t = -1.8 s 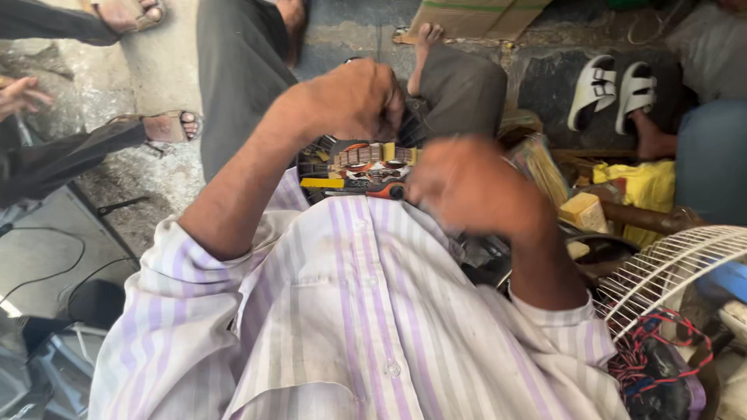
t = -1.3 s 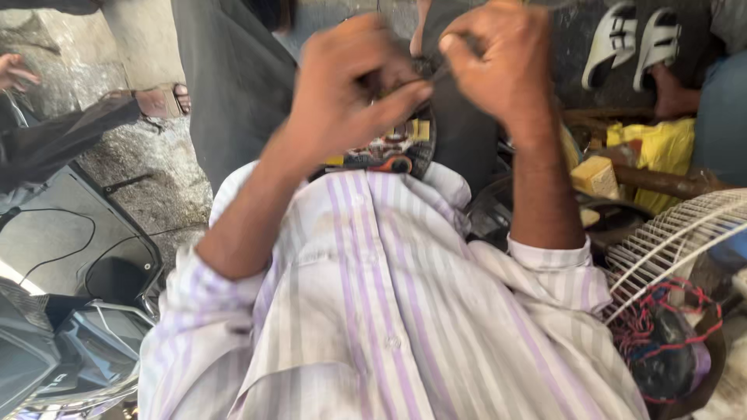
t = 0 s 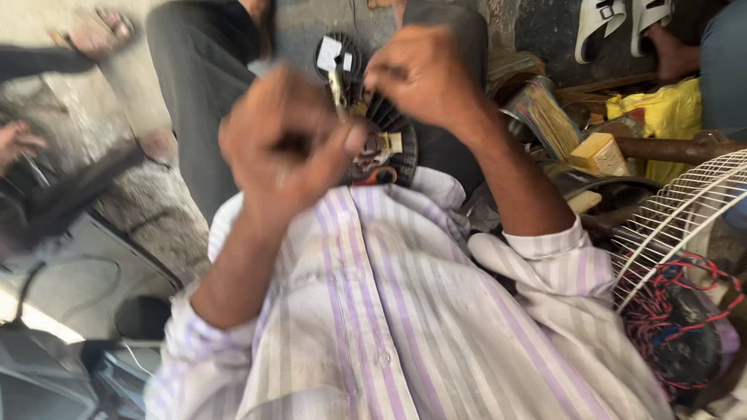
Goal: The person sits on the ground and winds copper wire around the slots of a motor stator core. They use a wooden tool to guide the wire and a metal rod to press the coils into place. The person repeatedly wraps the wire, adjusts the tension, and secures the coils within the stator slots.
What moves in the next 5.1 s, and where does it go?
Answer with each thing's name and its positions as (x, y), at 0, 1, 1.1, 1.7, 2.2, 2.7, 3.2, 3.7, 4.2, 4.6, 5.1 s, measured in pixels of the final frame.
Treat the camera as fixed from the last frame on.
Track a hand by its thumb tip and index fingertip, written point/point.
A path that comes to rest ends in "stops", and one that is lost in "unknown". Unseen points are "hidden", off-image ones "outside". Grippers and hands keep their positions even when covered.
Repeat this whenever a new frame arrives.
thin copper wire: (364, 111) hidden hidden hidden hidden (400, 142) (394, 133) (387, 124) (380, 116) (383, 151) (410, 130)
left hand: (377, 125)/(356, 124) (388, 179)/(386, 175) (371, 185)/(363, 181) (361, 181)/(356, 176) (378, 151)/(364, 152) (417, 113)/(411, 100) (414, 118)/(398, 103) (399, 94)/(381, 93) (380, 164)/(366, 160) (394, 100)/(381, 96) (400, 103)/(397, 94)
right hand: (374, 78)/(378, 71) (408, 203)/(413, 198) (386, 124)/(390, 116) (378, 125)/(386, 115) (415, 190)/(403, 189) (428, 179)/(432, 172) (423, 109)/(423, 107) (412, 73)/(416, 62) (390, 98)/(392, 89) (395, 221)/(406, 213) (418, 138)/(427, 129)

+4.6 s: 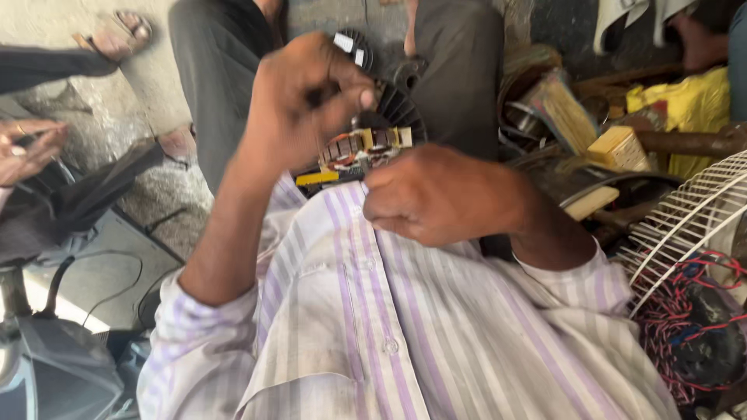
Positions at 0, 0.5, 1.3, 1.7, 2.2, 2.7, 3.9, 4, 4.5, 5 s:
thin copper wire: (366, 146) (394, 122) (377, 155) (402, 70) (367, 104) hidden hidden (367, 102) (373, 125) (380, 149)
left hand: (372, 93)/(359, 90) (383, 94)/(379, 86) (360, 113)/(353, 115) (391, 93)/(372, 84) (354, 123)/(337, 129) (364, 163)/(352, 162) (368, 179)/(366, 174) (359, 153)/(346, 158) (353, 189)/(356, 183) (376, 115)/(371, 104)
right hand: (384, 216)/(395, 207) (402, 130)/(410, 120) (401, 201)/(401, 198) (392, 69)/(403, 64) (386, 68)/(391, 59) (367, 111)/(373, 101) (384, 142)/(388, 135) (372, 69)/(377, 62) (392, 168)/(399, 163) (407, 189)/(402, 192)

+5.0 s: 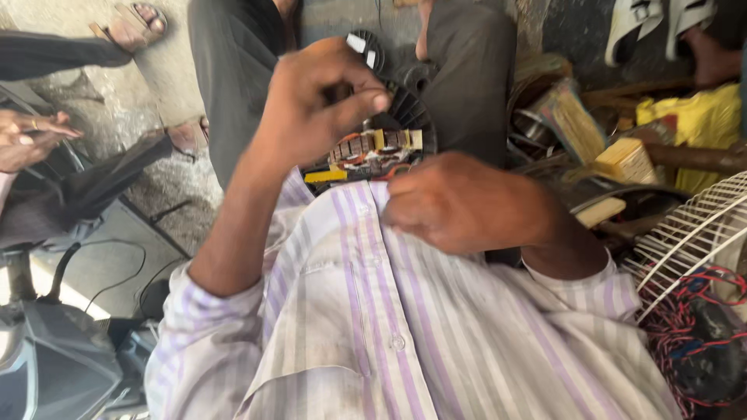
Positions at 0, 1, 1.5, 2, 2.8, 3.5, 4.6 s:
motor stator core with metal shaft: (372, 147) (372, 147) (372, 147) (359, 153) (365, 218) (346, 220) (345, 202)
left hand: (382, 118)/(378, 106) (391, 102)/(366, 100) (342, 165)/(328, 157) (355, 172)/(330, 126) (377, 218)/(376, 197) (361, 207)/(360, 186) (374, 151)/(370, 149)
right hand: (411, 192)/(406, 194) (387, 83)/(402, 71) (378, 76)/(380, 63) (389, 156)/(390, 123) (404, 187)/(405, 175) (394, 156)/(385, 129) (389, 188)/(387, 172)

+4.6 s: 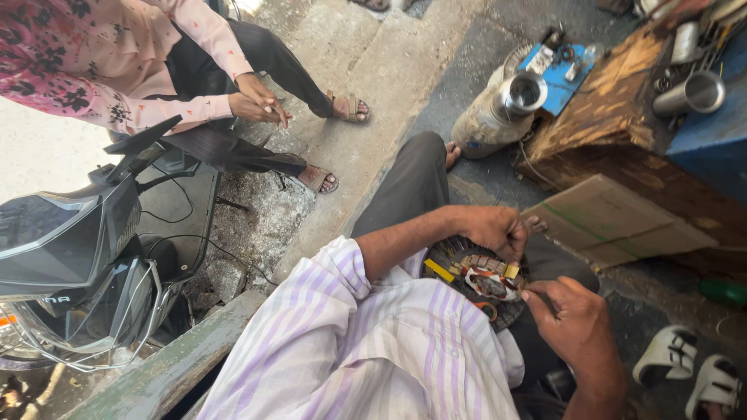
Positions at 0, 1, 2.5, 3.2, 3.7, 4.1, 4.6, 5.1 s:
motor stator core with metal shaft: (490, 274) (556, 265) stops
thin copper wire: (519, 278) hidden (560, 251) (605, 246) (562, 249) (560, 259) (558, 273) (604, 253)
left hand: (511, 266)/(509, 263) (541, 246)/(547, 246) (560, 258)/(551, 250) (582, 254)/(577, 242) (562, 262)/(553, 253) (545, 269)/(541, 263) (580, 263)/(582, 252) (582, 257)/(570, 244)
right hand: (517, 293)/(523, 284) (523, 317)/(529, 319) (576, 241)/(584, 237) (590, 252)/(601, 255) (581, 240)/(587, 239) (535, 326)/(535, 320) (547, 302)/(549, 300) (604, 238)/(610, 242)

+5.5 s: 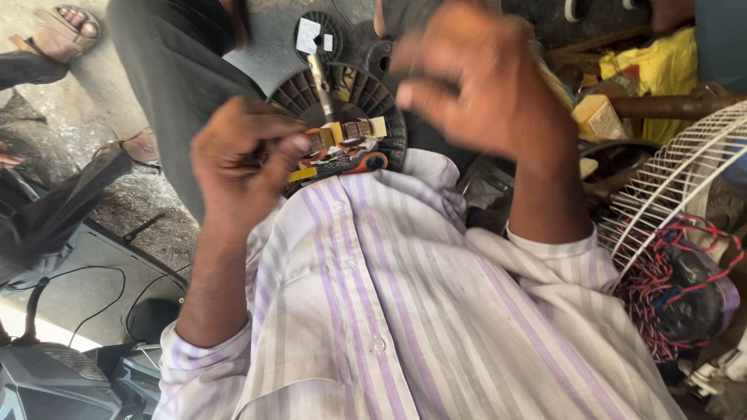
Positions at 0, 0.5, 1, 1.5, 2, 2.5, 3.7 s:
motor stator core with metal shaft: (341, 138) (341, 138) (378, 112) (360, 120) (343, 140) stops
thin copper wire: (310, 135) (289, 115) (352, 119) (338, 102) (326, 72) (353, 103) hidden
left hand: (299, 138)/(290, 134) (277, 107)/(267, 108) (349, 123)/(338, 115) (343, 143)/(337, 127) (314, 65)/(311, 66) (348, 133)/(332, 124) (354, 179)/(351, 182)
right hand: (429, 111)/(435, 83) (453, 130)/(476, 103) (413, 85)/(425, 47) (345, 91)/(321, 89) (350, 105)/(351, 102) (359, 66)/(363, 54) (367, 146)/(375, 136)

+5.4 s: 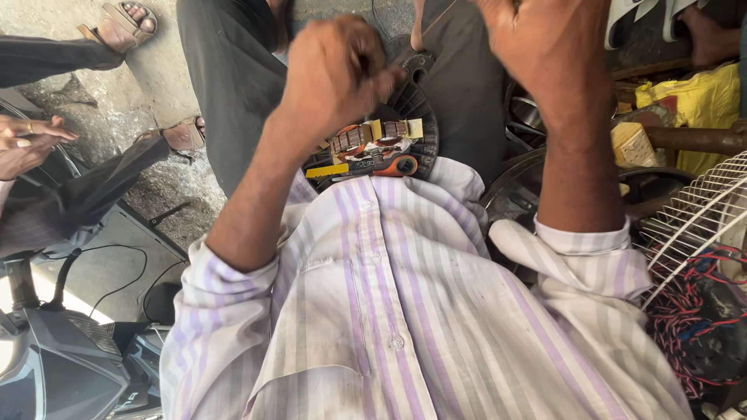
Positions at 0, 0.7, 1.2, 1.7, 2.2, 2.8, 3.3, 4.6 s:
thin copper wire: (437, 23) hidden hidden (388, 135) (416, 62) (400, 64) (370, 106) (373, 108)
left hand: (395, 73)/(371, 75) (369, 182)/(367, 176) (362, 131)/(356, 125) (385, 115)/(378, 98) (400, 97)/(383, 88) (379, 91)/(370, 84) (374, 149)/(359, 151) (351, 116)/(339, 124)
right hand: (483, 0)/(498, 7) (371, 107)/(379, 99) (409, 206)/(419, 200) (409, 172)/(413, 166) (421, 53)/(420, 45) (410, 73)/(423, 69) (380, 77)/(381, 73) (393, 70)/(395, 63)

